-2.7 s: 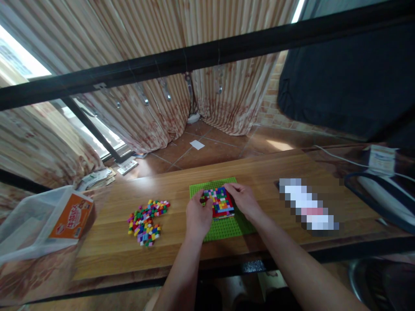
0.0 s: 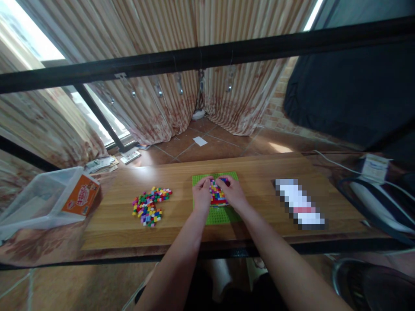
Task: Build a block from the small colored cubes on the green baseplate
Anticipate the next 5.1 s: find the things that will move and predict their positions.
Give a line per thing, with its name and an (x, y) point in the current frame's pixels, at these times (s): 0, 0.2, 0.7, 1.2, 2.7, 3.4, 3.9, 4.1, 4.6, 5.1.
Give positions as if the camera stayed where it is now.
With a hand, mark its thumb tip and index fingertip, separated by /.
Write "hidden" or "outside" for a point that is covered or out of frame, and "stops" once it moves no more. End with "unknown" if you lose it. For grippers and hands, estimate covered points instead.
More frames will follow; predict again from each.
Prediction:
left hand: (209, 180)/(214, 178) (206, 178)/(212, 178) (154, 198)/(160, 194) (167, 197)/(173, 193) (220, 178)/(220, 188) (206, 182)/(208, 182) (207, 184)/(209, 183) (207, 185)/(209, 183) stops
right hand: (216, 179)/(216, 180) (219, 177)/(219, 176) (228, 175)/(228, 175) (229, 176)/(229, 175) (219, 185)/(215, 184) (227, 181)/(226, 181) (226, 182)/(226, 181) (225, 183)/(226, 182) (227, 180)/(227, 179) (226, 180)/(225, 178)

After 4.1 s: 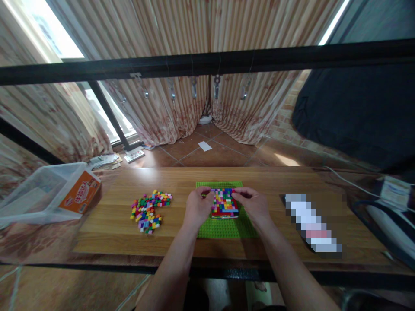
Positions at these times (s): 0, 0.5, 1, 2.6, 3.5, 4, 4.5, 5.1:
left hand: (212, 193)/(213, 191) (212, 194)/(214, 191) (212, 197)/(214, 190) (209, 189)/(214, 189) (136, 183)/(137, 182) (150, 183)/(151, 181) (206, 200)/(213, 197) (209, 204)/(217, 200)
right hand: (231, 193)/(232, 192) (234, 191)/(233, 189) (233, 191)/(231, 188) (236, 187)/(235, 188) (163, 222)/(158, 225) (172, 212)/(166, 216) (217, 193)/(214, 194) (214, 194)/(214, 192)

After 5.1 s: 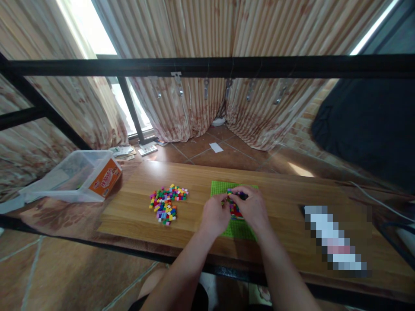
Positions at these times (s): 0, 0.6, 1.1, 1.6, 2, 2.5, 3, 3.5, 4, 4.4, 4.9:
left hand: (226, 203)/(234, 201) (226, 204)/(232, 202) (225, 204)/(233, 200) (224, 202)/(231, 199) (226, 202)/(230, 198) (226, 202)/(230, 198) (227, 194)/(229, 202) (226, 193)/(228, 204) (199, 192)/(205, 192) (170, 188)/(171, 183) (170, 187)/(173, 187)

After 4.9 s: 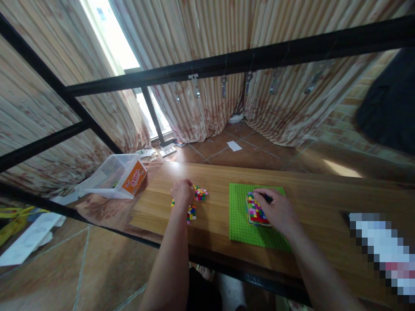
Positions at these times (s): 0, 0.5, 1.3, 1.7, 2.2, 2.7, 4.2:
small yellow cube: hidden (213, 179) (244, 189) (263, 195) (251, 198) hidden hidden
left hand: (190, 187)/(192, 186) (211, 181)/(213, 178) (258, 194)/(257, 200) (242, 193)/(246, 191) (246, 195)/(253, 193) (248, 196)/(253, 194) (250, 195)/(252, 194)
right hand: (255, 193)/(252, 194) (261, 190)/(257, 190) (257, 199)/(252, 198) (265, 195)/(262, 194) (256, 196)/(256, 196) (255, 196)/(257, 191) (257, 195)/(255, 192)

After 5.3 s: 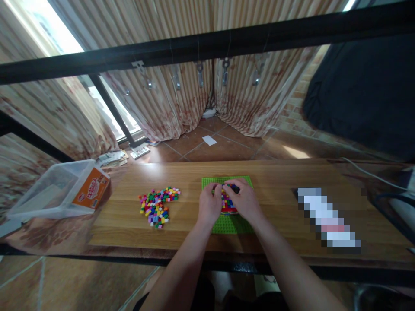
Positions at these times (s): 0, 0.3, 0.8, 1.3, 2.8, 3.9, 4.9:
left hand: (219, 185)/(223, 188) (219, 185)/(224, 188) (222, 185)/(225, 187) (222, 185)/(225, 188) (177, 193)/(179, 193) (228, 191)/(228, 185) (212, 188)/(215, 190)
right hand: (224, 186)/(223, 185) (225, 186)/(223, 186) (235, 181)/(229, 182) (236, 179)/(231, 182) (240, 177)/(236, 182) (228, 186)/(227, 184) (234, 186)/(233, 187)

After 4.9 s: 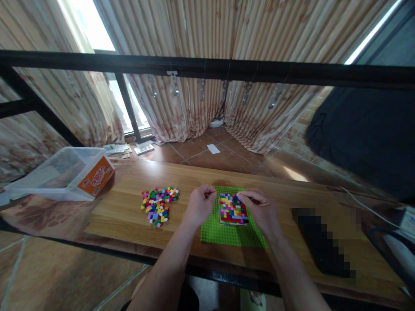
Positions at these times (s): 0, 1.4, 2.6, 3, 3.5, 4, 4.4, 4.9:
small orange cube: hidden hidden hidden hidden hidden (215, 195) (229, 197) (236, 199)
left hand: (216, 194)/(218, 196) (216, 198)/(221, 199) (217, 199)/(222, 200) (218, 200)/(223, 201) (218, 200)/(223, 202) (216, 198)/(221, 192) (230, 201)/(230, 188) (236, 205)/(235, 193)
right hand: (238, 196)/(237, 196) (235, 198)/(235, 197) (231, 200)/(229, 204) (231, 196)/(234, 192) (228, 197)/(229, 194) (237, 191)/(235, 190) (232, 198)/(229, 199) (238, 198)/(236, 200)

